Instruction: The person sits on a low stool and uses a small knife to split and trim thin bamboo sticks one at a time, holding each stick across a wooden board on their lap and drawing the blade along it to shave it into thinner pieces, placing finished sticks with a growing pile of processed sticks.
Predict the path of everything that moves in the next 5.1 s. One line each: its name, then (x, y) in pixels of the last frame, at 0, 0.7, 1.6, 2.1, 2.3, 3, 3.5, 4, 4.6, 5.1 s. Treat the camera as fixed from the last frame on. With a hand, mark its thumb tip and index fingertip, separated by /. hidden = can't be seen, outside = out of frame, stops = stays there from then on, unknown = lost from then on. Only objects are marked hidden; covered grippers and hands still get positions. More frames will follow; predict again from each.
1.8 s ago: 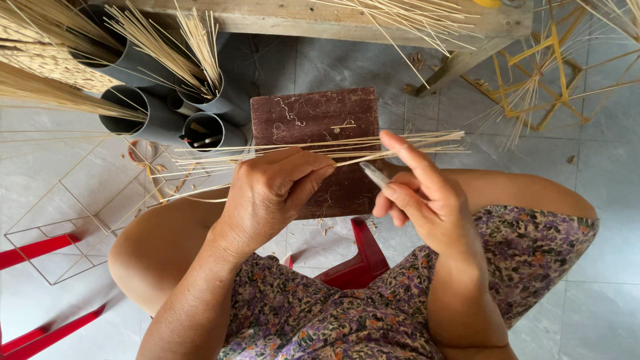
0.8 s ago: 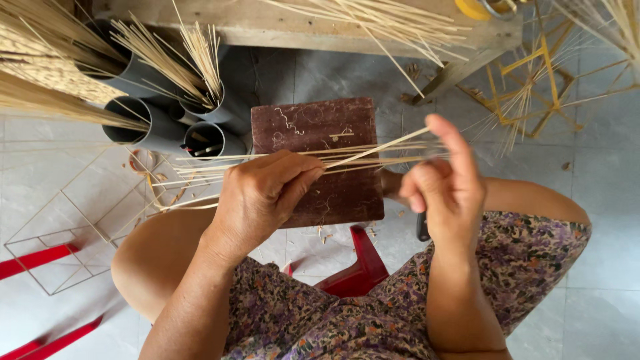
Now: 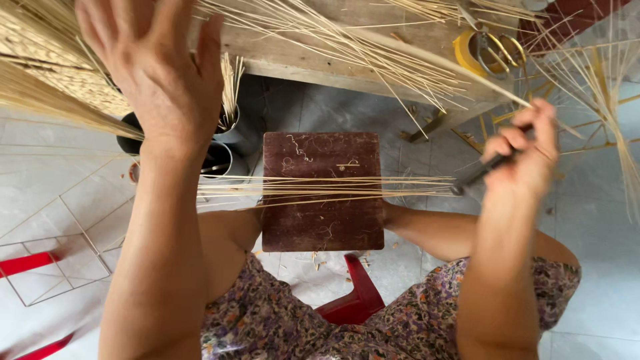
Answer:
small black-handled knife: (510, 152) (468, 138) (367, 280) (366, 270) (382, 275) (444, 256) (511, 238) (330, 323) (382, 332) (428, 314)
thin bamboo stick: hidden hidden (309, 176) (274, 156) (317, 194) (337, 263) (389, 244) outside outside (315, 334)
left hand: (218, 38)/(204, 17) (292, 97)/(291, 80) (313, 167)/(319, 164) (319, 153)/(322, 151) (320, 199)/(317, 194) (229, 325)/(233, 313) (178, 334)/(181, 319) (284, 323)/(285, 294) (328, 320)/(331, 312) (331, 321)/(332, 308)
right hand: (556, 99)/(545, 97) (469, 88)/(456, 88) (353, 264)/(337, 258) (362, 248)/(342, 240) (375, 258)/(363, 226) (449, 238)/(447, 199) (519, 219)/(526, 197) (323, 324)/(301, 310) (374, 313)/(354, 282) (437, 287)/(413, 242)

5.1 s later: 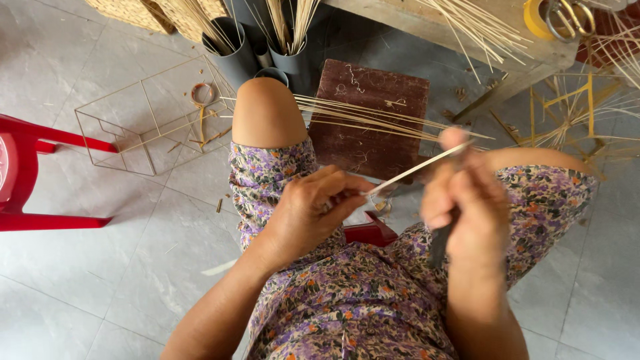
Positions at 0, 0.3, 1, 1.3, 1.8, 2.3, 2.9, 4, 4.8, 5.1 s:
small black-handled knife: (451, 208) (487, 187) (384, 230) (399, 221) (428, 206) (481, 194) (449, 212) (448, 204) (464, 163) (463, 162)
thin bamboo stick: (342, 207) (332, 184) (416, 178) (398, 187) (368, 194) (345, 200) (355, 175) (362, 166) (399, 143) (379, 148)
left hand: (359, 200)/(363, 189) (321, 189)/(322, 185) (344, 211)/(345, 203) (333, 217)/(333, 210) (313, 219)/(314, 212) (301, 218)/(303, 211) (307, 205)/(309, 201) (317, 199)/(327, 187) (221, 205)/(220, 200) (179, 196)/(178, 192)
right hand: (466, 178)/(451, 142) (509, 158)/(493, 126) (373, 212)/(362, 191) (391, 203)/(377, 187) (428, 182)/(415, 167) (495, 171)/(486, 153) (453, 186)/(445, 154) (451, 173)/(442, 142) (480, 128)/(473, 114) (477, 128)/(470, 114)

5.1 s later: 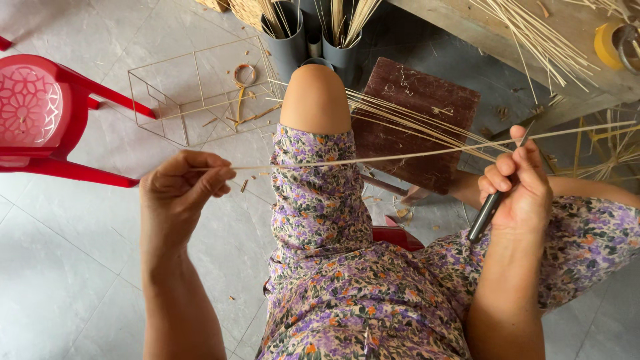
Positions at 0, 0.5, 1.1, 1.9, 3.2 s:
small black-handled knife: (503, 182) (456, 202) (432, 243) (441, 224) (428, 242)
thin bamboo stick: (425, 153) (347, 181) (166, 168) (357, 188) (369, 212)
left hand: (224, 168)/(222, 164) (175, 142)/(185, 132) (41, 146)/(36, 121) (350, 172)/(346, 148) (403, 201)/(413, 173)
right hand: (525, 150)/(520, 134) (466, 171)/(459, 155) (426, 218)/(405, 207) (431, 217)/(438, 183) (440, 218)/(420, 180)

